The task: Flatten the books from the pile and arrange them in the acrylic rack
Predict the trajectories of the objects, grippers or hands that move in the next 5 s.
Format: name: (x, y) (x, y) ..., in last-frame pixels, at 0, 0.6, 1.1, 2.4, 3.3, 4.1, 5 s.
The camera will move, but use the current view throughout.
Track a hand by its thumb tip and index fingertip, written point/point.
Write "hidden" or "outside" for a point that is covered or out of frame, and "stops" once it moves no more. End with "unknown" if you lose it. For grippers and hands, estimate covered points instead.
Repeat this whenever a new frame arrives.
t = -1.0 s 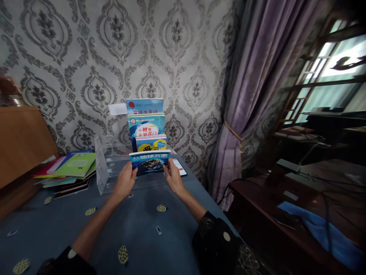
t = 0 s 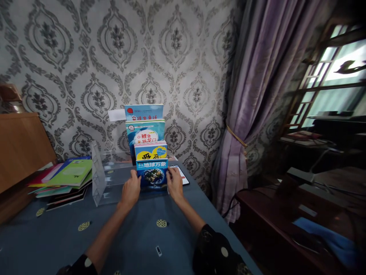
blue book with Earth cover: (153, 174) (153, 175) (153, 177) (152, 182) stops
green paperback with illustrated cover: (73, 172) (73, 172) (73, 172) (73, 172) (71, 172) (56, 234) (63, 243)
left hand: (139, 177)/(138, 177) (139, 178)/(138, 179) (139, 179)/(137, 179) (114, 189)/(115, 185) (71, 185)/(81, 178) (39, 270)/(58, 257) (45, 259)/(49, 240)
right hand: (167, 172)/(164, 167) (167, 171)/(163, 167) (167, 172)/(164, 166) (168, 186)/(170, 179) (157, 209)/(154, 206) (155, 210)/(152, 209) (154, 213)/(149, 213)

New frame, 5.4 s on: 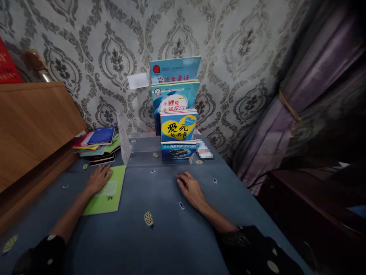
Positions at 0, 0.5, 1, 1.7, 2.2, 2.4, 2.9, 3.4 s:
green paperback with illustrated cover: (106, 189) (108, 200) (148, 207) (153, 209) (153, 208) (154, 208) (153, 210) (158, 201)
left hand: (110, 172)/(109, 166) (110, 180)/(111, 173) (143, 183)/(141, 175) (146, 187)/(148, 179) (160, 188)/(163, 180) (164, 188)/(168, 179) (166, 189)/(171, 179) (167, 192)/(174, 182)
right hand: (179, 179)/(173, 178) (177, 181)/(172, 180) (174, 183)/(169, 183) (171, 188)/(164, 184) (172, 188)/(165, 183) (173, 188)/(166, 183) (173, 187)/(168, 179) (174, 190)/(169, 178)

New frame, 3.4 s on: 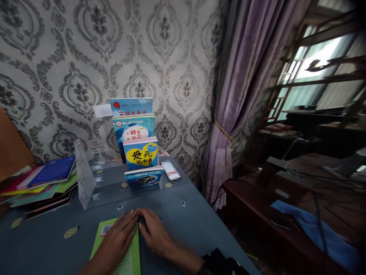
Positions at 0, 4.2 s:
green paperback with illustrated cover: (117, 251) (113, 262)
left hand: (134, 231)/(141, 215) outside/(92, 266)
right hand: (141, 226)/(135, 211) outside/(117, 268)

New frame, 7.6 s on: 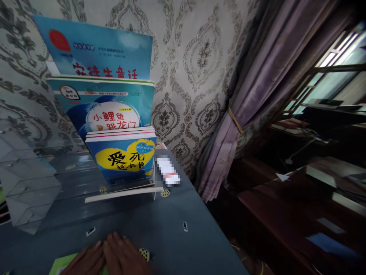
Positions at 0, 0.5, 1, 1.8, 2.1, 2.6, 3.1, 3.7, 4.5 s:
green paperback with illustrated cover: (80, 269) outside outside outside outside outside outside outside outside
right hand: (104, 258)/(98, 245) outside/(102, 242) outside/(101, 249) outside/(98, 251) outside/(95, 254) outside/(74, 269) outside/(80, 265) stops

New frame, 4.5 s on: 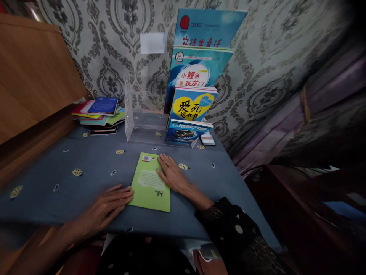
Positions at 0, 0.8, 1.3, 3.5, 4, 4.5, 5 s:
green paperback with illustrated cover: (151, 180) (151, 181) (152, 181) (163, 165) (167, 173) (177, 153) (192, 128)
left hand: (122, 207)/(135, 198) (138, 212)/(153, 204) (141, 180)/(150, 171) (148, 171)/(155, 158) (163, 176)/(162, 159) (180, 158)/(172, 140) (190, 133)/(181, 115)
right hand: (157, 170)/(156, 158) (157, 170)/(156, 158) (158, 179)/(156, 164) (178, 174)/(180, 160) (170, 182)/(176, 163) (180, 161)/(184, 151) (194, 136)/(199, 126)

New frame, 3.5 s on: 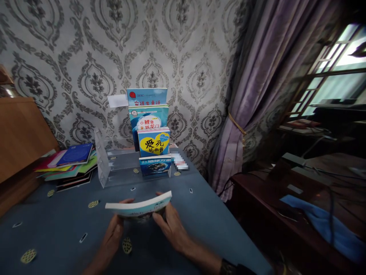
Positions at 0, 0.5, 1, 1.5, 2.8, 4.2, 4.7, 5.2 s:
green paperback with illustrated cover: (139, 208) (143, 217) (150, 190) (157, 163) (157, 157) (155, 163) stops
left hand: (122, 220)/(132, 201) (136, 223)/(138, 200) (151, 196)/(144, 177) (155, 169)/(147, 153) (147, 161)/(145, 155) (143, 163)/(141, 164) stops
right hand: (153, 214)/(154, 197) (148, 227)/(153, 201) (154, 198)/(157, 186) (160, 169)/(164, 159) (166, 160)/(166, 156) (170, 162)/(168, 155) stops

